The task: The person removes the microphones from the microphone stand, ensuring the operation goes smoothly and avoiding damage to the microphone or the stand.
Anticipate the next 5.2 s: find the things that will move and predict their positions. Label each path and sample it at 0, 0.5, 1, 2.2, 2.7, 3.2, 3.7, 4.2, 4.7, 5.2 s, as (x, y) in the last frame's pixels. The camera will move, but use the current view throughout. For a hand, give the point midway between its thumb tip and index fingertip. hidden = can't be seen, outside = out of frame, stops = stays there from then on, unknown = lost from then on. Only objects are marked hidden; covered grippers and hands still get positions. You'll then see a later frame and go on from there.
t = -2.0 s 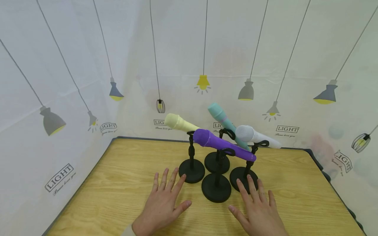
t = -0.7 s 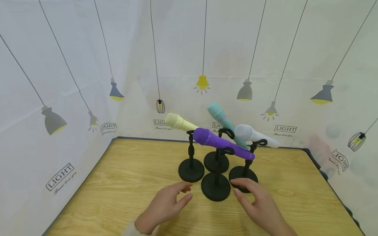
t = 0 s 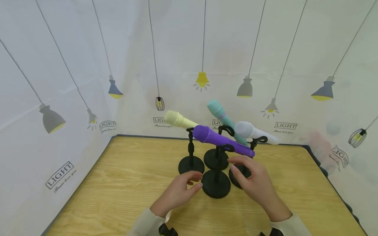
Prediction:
purple microphone: (223, 140) (223, 140) (223, 140) (222, 151) (222, 156) (220, 162) (220, 162) (219, 161) (215, 158) (208, 155)
black microphone stand: (217, 172) (217, 172) (218, 173) (218, 180) (218, 186) stops
left hand: (203, 176) (210, 170) (217, 169) (218, 178) (218, 185) (218, 189) stops
right hand: (229, 161) (231, 153) (231, 147) (221, 149) (216, 153) (210, 157) (209, 157) (208, 157) (206, 155) (196, 151)

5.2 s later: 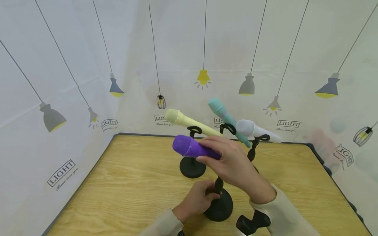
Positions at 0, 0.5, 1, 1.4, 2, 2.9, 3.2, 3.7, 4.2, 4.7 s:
purple microphone: (209, 153) (202, 151) (198, 148) (193, 145) (176, 142) (206, 144) (218, 147) (237, 156) (252, 176) (257, 195)
right hand: (197, 150) (189, 148) (185, 145) (181, 143) (167, 139) (194, 141) (207, 143) (225, 148) (241, 158) (247, 172)

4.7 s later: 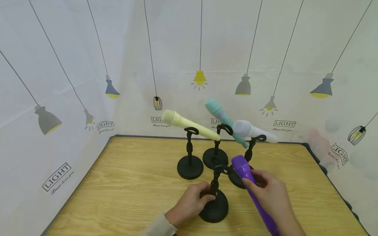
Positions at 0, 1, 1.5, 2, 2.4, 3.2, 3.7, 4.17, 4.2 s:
purple microphone: (255, 195) (256, 211) (253, 216) (251, 215) (251, 214) (248, 205) stops
right hand: (244, 172) (252, 193) (253, 199) (252, 199) (252, 197) (240, 182) (225, 175) (216, 174) (215, 174)

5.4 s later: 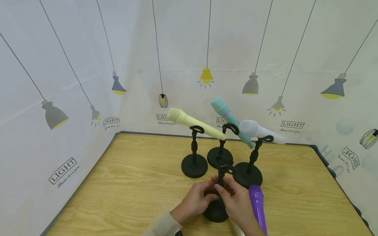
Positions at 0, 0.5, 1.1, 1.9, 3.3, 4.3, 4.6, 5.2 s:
black microphone stand: (220, 184) (220, 184) (218, 186) (219, 185) (219, 186) (217, 186) (211, 185) (195, 179)
left hand: (220, 188) (220, 190) (220, 190) (220, 190) (220, 189) (218, 189) (212, 187) (198, 182)
right hand: (214, 177) (212, 176) (219, 179) (215, 179) (227, 165) (225, 166) (219, 166) (204, 167)

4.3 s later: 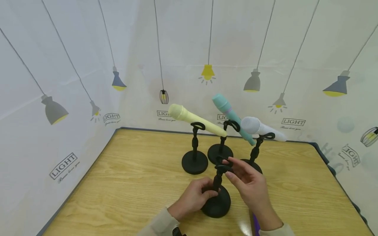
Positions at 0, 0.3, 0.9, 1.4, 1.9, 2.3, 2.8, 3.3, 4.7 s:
black microphone stand: (217, 183) (211, 181) (195, 176) (183, 170) (167, 163) (156, 157) (148, 150) (138, 144) (132, 138)
left hand: (218, 186) (212, 184) (198, 179) (185, 173) (171, 166) (161, 159) (153, 152) (144, 145) (137, 144)
right hand: (226, 163) (220, 163) (204, 164) (195, 160) (189, 162) (183, 164) (178, 165) (174, 167) (175, 168)

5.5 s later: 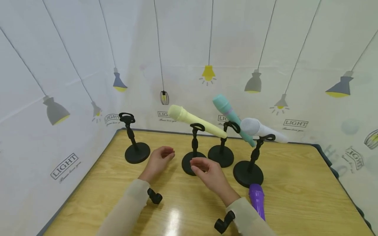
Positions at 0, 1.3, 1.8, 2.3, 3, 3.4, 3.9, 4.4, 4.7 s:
pale yellow microphone: (197, 121) (197, 122) (198, 126) (201, 133) (205, 146) (207, 152) (209, 156) stops
black microphone stand: (195, 149) (195, 150) (196, 154) (198, 162) (203, 175) (205, 180) (206, 184) stops
left hand: (175, 149) (197, 150) (198, 154) (200, 162) (204, 175) (206, 180) (208, 184) (210, 186) (211, 187)
right hand: (191, 162) (212, 152) (216, 150) (221, 147) (221, 146) (215, 150) (207, 153) (201, 154) (201, 154)

